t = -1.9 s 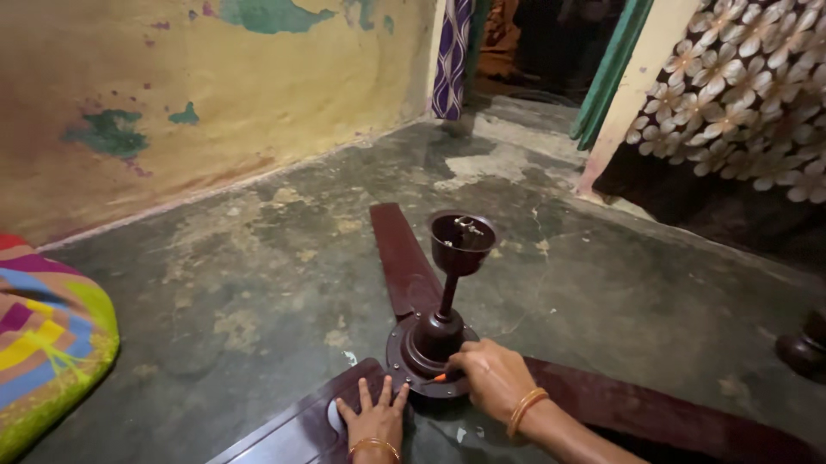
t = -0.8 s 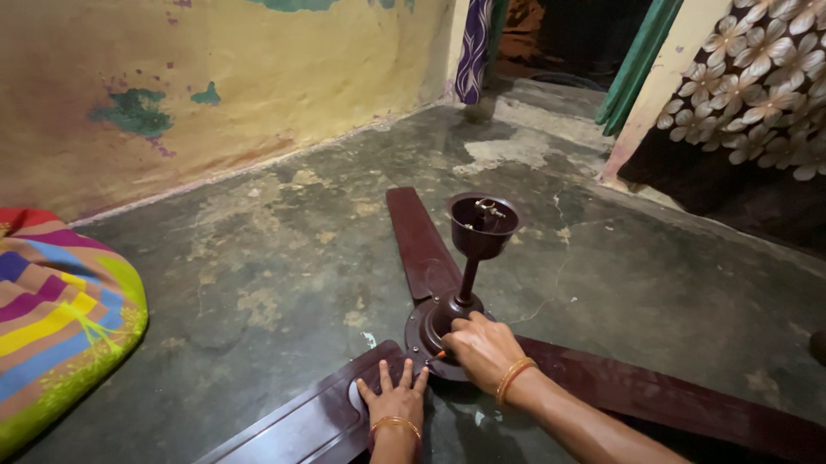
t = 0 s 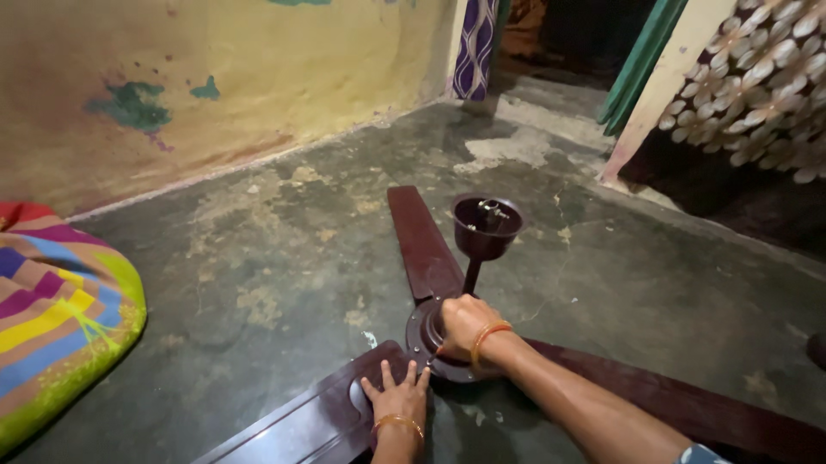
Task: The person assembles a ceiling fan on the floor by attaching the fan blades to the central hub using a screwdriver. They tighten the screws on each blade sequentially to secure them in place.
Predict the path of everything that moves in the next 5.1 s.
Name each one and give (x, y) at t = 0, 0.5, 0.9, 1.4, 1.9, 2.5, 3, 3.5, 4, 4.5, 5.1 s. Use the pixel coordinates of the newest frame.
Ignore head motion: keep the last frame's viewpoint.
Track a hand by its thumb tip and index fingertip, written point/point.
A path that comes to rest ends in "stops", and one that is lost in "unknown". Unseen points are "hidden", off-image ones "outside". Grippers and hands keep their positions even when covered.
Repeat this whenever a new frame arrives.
orange and black screwdriver: (441, 348) (441, 348) (470, 357) (537, 309) (548, 342) (528, 352) (463, 352) (454, 354) (465, 353) (469, 367) (465, 366)
left hand: (415, 396)/(425, 368) (415, 405)/(425, 370) (420, 392)/(427, 374) (422, 403)/(420, 366) (462, 400)/(460, 350) (463, 420)/(457, 394) (445, 418)/(431, 370) (430, 404)/(429, 371) (400, 419)/(424, 383) (440, 437)/(447, 396) (433, 439)/(449, 397)
right hand: (443, 351)/(455, 331) (442, 352)/(456, 333) (484, 360)/(477, 345) (552, 309)/(548, 306) (568, 340)/(554, 340) (534, 367)/(524, 349) (480, 354)/(465, 342) (469, 356)/(464, 351) (468, 359)/(473, 361) (484, 387)/(479, 375) (480, 380)/(474, 370)

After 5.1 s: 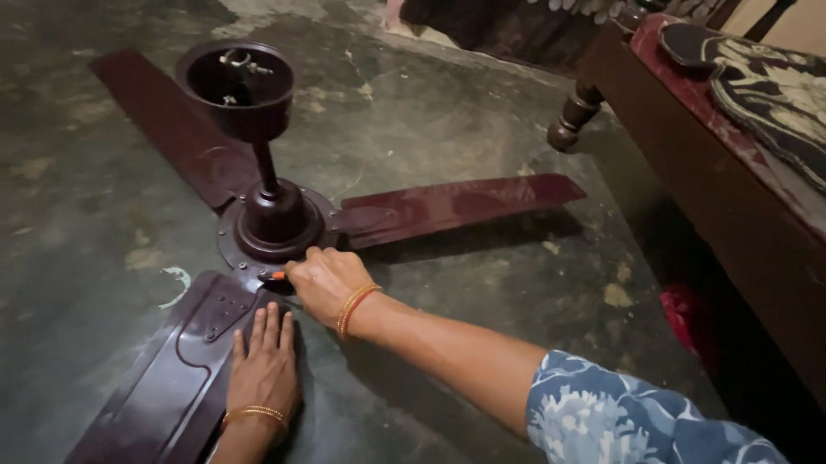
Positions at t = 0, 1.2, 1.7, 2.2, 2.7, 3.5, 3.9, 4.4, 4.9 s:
orange and black screwdriver: (284, 275) (269, 286) (262, 265) (259, 263) (252, 266) (224, 264) (255, 258) (247, 268) (252, 266)
left hand: (282, 357)/(284, 310) (265, 350)/(264, 318) (265, 343)/(264, 315) (269, 344)/(265, 323) (269, 343)/(263, 321) (255, 357)/(257, 323) (258, 353)/(259, 323) (278, 345)/(275, 324) (267, 338)/(260, 310)
right hand: (305, 281)/(297, 273) (297, 288)/(283, 283) (282, 266)/(270, 261) (276, 266)/(265, 262) (261, 268)/(262, 265) (229, 256)/(229, 251) (255, 246)/(267, 232) (252, 265)/(263, 249) (253, 268)/(272, 247)

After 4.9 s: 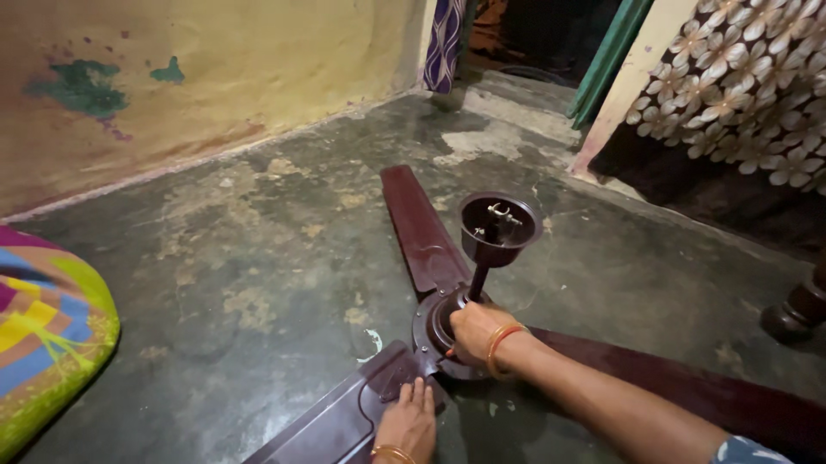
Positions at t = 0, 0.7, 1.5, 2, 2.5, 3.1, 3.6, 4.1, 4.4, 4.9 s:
orange and black screwdriver: (453, 349) (448, 334) (445, 339) (452, 344) (459, 349) (467, 357) (473, 364) (576, 358) (592, 344) (544, 336)
left hand: (424, 416)/(424, 387) (425, 409)/(425, 393) (417, 400)/(419, 377) (421, 397)/(424, 379) (407, 409)/(426, 378) (413, 416)/(430, 379) (401, 411)/(424, 378) (400, 427)/(412, 376) (384, 409)/(399, 343) (431, 376)/(428, 360)
right hand: (455, 352)/(472, 339) (462, 335)/(458, 330) (450, 337)/(461, 338) (443, 332)/(444, 329) (466, 340)/(466, 339) (443, 318)/(441, 314) (482, 365)/(489, 361) (586, 366)/(587, 354) (594, 363)/(619, 350) (557, 340)/(554, 336)

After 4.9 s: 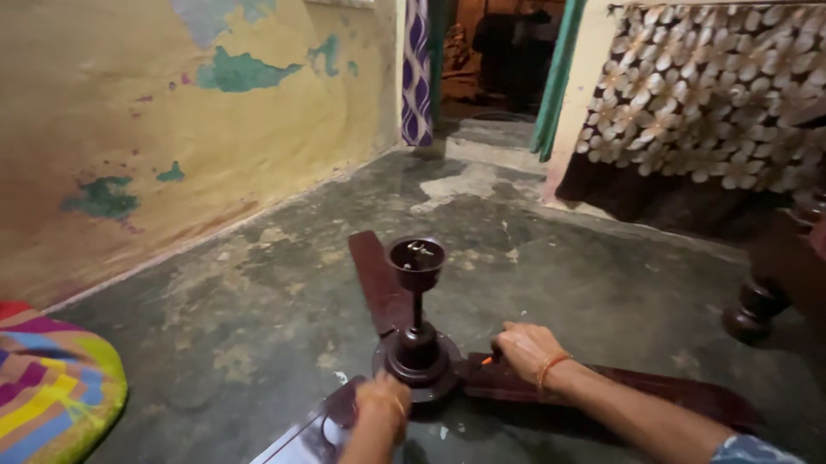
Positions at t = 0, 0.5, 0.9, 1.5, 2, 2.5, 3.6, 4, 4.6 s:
orange and black screwdriver: (492, 357) (424, 372) (407, 371) (403, 371) (404, 375) (409, 369) (418, 373) (406, 376) hidden
left hand: (396, 408)/(395, 394) (391, 439)/(386, 412) (387, 446)/(382, 413) (380, 440)/(387, 409) (379, 441)/(393, 412) (377, 443)/(394, 415) (362, 455)/(395, 414) (372, 456)/(395, 414) (370, 458)/(396, 421)
right hand: (503, 360)/(501, 357) (437, 370)/(429, 365) (421, 368)/(413, 365) (413, 366)/(407, 365) (409, 374)/(409, 369) (423, 361)/(409, 357) (426, 360)/(427, 360) (406, 365)/(409, 369) (401, 368)/(403, 369)

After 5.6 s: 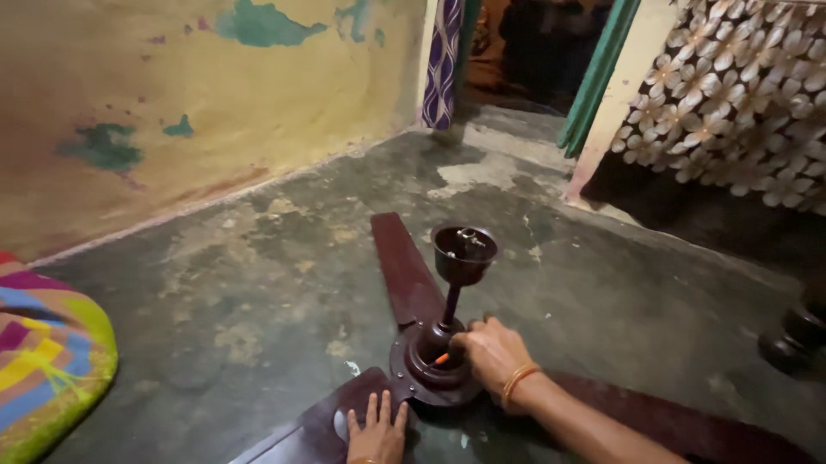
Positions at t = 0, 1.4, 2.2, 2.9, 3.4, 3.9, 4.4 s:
orange and black screwdriver: (448, 354) (501, 353) (504, 350) (496, 349) (506, 363) (518, 379) (552, 419)
left hand: (397, 430)/(403, 404) (467, 425)/(470, 384) (451, 445)/(471, 400) (450, 451)/(471, 402) (469, 439)/(473, 403) (448, 460)/(465, 402) outside/(477, 415)
right hand: (470, 356)/(453, 350) (515, 351)/(507, 353) (505, 354)/(505, 356) (501, 350)/(498, 350) (501, 368)/(504, 363) (524, 384)/(527, 382) (565, 428)/(562, 420)

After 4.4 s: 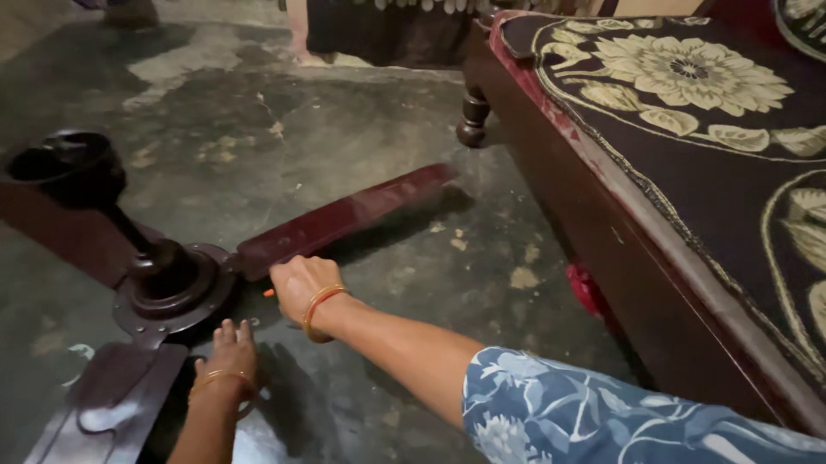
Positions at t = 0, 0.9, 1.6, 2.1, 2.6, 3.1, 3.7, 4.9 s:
maroon three-blade ceiling fan: (169, 280) (162, 278) (181, 273) (149, 280) (157, 287) (148, 290) (167, 276) (178, 279)
orange and black screwdriver: (275, 290) (171, 346) (151, 355) (131, 349) (150, 319) (153, 321) (154, 312) (154, 371)
left hand: (254, 390)/(243, 319) (148, 455)/(111, 412) (167, 424)/(85, 401) (165, 453)/(83, 402) (111, 436)/(103, 409) (117, 439)/(110, 396) (129, 383)/(97, 392) (132, 452)/(113, 413)
right hand: (287, 291)/(286, 285) (170, 340)/(174, 325) (168, 349)/(161, 343) (148, 339)/(140, 332) (169, 309)/(160, 304) (167, 309)/(160, 305) (163, 304)/(156, 298) (170, 365)/(167, 356)

